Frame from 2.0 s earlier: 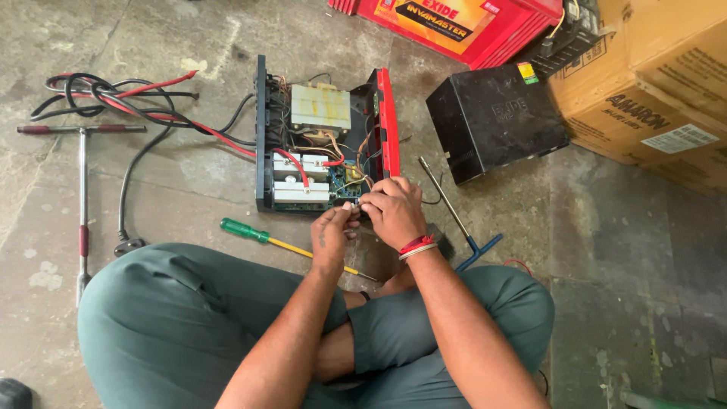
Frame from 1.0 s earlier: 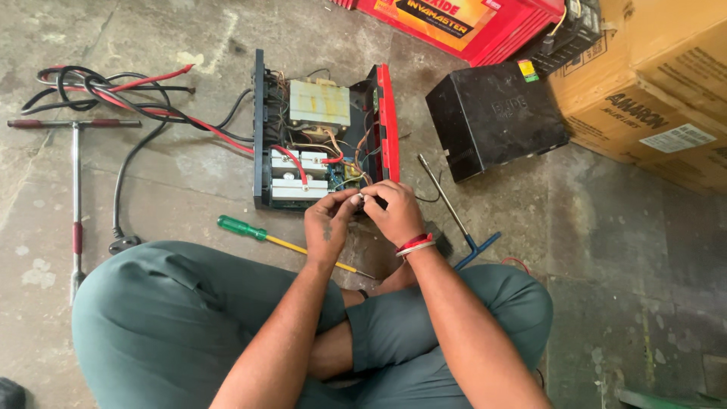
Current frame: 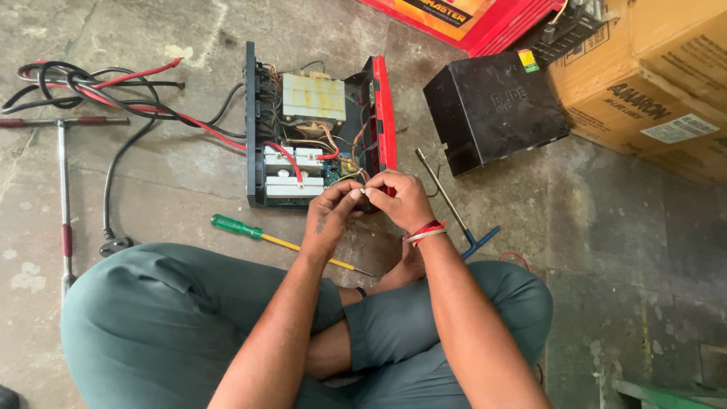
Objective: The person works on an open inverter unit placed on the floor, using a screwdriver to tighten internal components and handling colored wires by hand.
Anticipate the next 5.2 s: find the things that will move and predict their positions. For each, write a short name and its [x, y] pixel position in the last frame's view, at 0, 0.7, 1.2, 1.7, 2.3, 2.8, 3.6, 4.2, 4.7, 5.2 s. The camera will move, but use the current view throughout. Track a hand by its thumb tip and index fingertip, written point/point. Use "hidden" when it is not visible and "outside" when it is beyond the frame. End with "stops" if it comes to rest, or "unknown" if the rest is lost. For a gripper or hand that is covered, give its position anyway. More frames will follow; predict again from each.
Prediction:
small white plastic connector: [362, 191] [358, 186] [351, 187] [337, 196] [349, 210] [339, 207] hidden hidden hidden hidden
left hand: [356, 192]/[362, 187] [351, 190]/[353, 184] [346, 190]/[350, 182] [332, 197]/[338, 194] [346, 213]/[351, 208] [335, 210]/[334, 207] [452, 320]/[502, 310] [305, 198]/[315, 191] [341, 220]/[342, 207] [341, 218]/[343, 208]
right hand: [370, 191]/[371, 189] [365, 185]/[365, 184] [356, 188]/[358, 185] [420, 171]/[420, 183] [358, 209]/[358, 205] [358, 202]/[358, 199] [361, 206]/[360, 204] [357, 204]/[357, 204] [346, 207]/[345, 203] [348, 201]/[346, 197]

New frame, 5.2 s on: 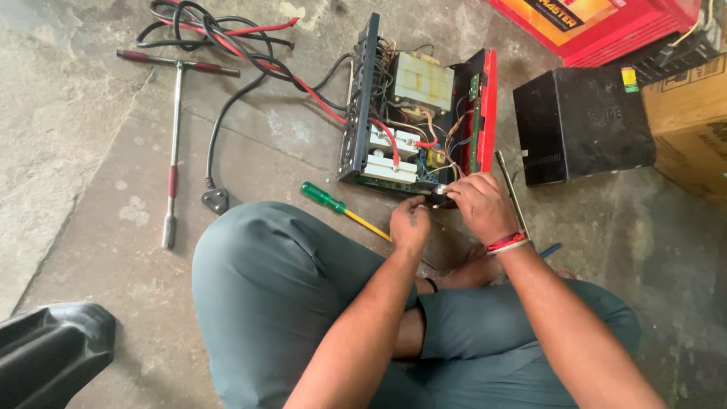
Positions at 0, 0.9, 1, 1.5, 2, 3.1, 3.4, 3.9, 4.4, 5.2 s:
right hand: [451, 194]/[450, 189] [458, 198]/[451, 197] [457, 200]/[451, 196] [443, 198]/[444, 195] [440, 199]/[437, 191] [427, 205]/[420, 194] [425, 205]/[423, 196] [427, 203]/[426, 197] [432, 198]/[431, 189] [428, 205]/[422, 195]

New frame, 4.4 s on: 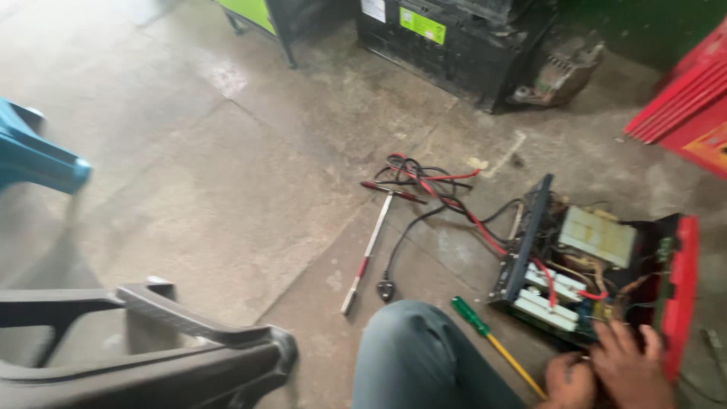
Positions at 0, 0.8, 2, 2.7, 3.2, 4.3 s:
small white plastic connector: hidden hidden hidden hidden [571, 361] [578, 336]
left hand: [577, 367]/[578, 365] [575, 363]/[574, 362] [573, 363]/[566, 372] [563, 361]/[566, 363] [577, 367]/[577, 363] [568, 343]/[575, 339]
right hand: [598, 357]/[599, 346] [591, 363]/[585, 349] [585, 361]/[585, 353] [588, 364]/[584, 352] [592, 367]/[588, 355] [590, 341]/[593, 336]

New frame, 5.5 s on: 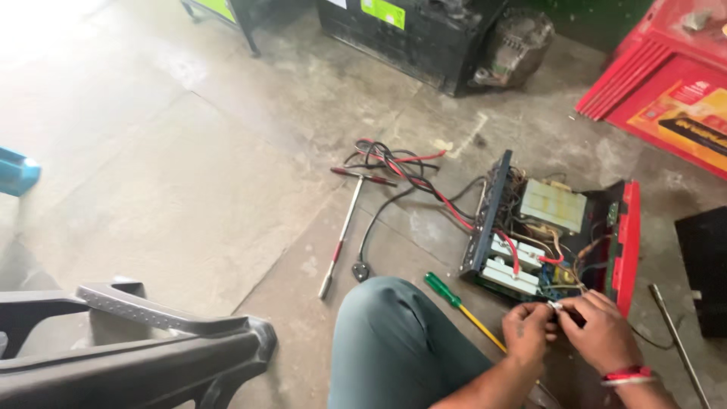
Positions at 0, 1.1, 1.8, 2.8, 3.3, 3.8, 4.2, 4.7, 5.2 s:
small white plastic connector: [553, 306] [555, 304] [565, 299] [568, 304] [575, 307] [561, 324] [559, 326] hidden hidden
left hand: [544, 309]/[546, 310] [546, 307]/[554, 311] [555, 304]/[558, 300] [556, 302]/[559, 303] [559, 315]/[570, 321] [557, 333]/[562, 323] [557, 337]/[568, 321] [569, 341]/[579, 325] [576, 334]/[581, 322]
right hand: [561, 310]/[564, 304] [562, 311]/[567, 305] [574, 301]/[575, 297] [577, 302]/[577, 296] [581, 303]/[581, 298] [576, 320]/[575, 321] [569, 321]/[563, 312] [567, 322]/[566, 314] [565, 318]/[558, 309]

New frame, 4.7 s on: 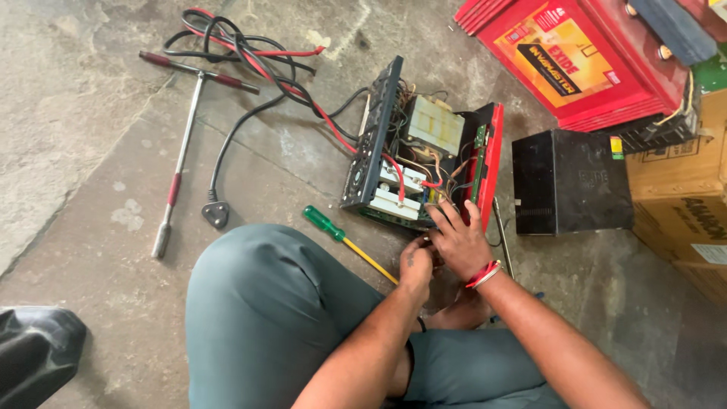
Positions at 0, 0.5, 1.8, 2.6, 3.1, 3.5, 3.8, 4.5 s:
left hand: [429, 250]/[435, 235] [436, 244]/[440, 233] [440, 243]/[442, 229] [442, 242]/[442, 227] [442, 250]/[442, 231] [442, 251]/[442, 232] [441, 252]/[445, 235] [424, 249]/[422, 244]

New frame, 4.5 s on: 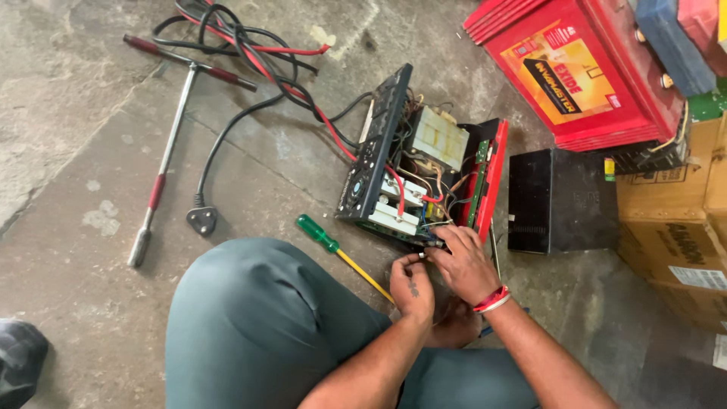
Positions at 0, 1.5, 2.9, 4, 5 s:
left hand: [417, 264]/[415, 259] [429, 259]/[427, 240] [437, 262]/[427, 238] stops
right hand: [436, 259]/[429, 250] [429, 254]/[432, 241] [434, 247]/[425, 235] stops

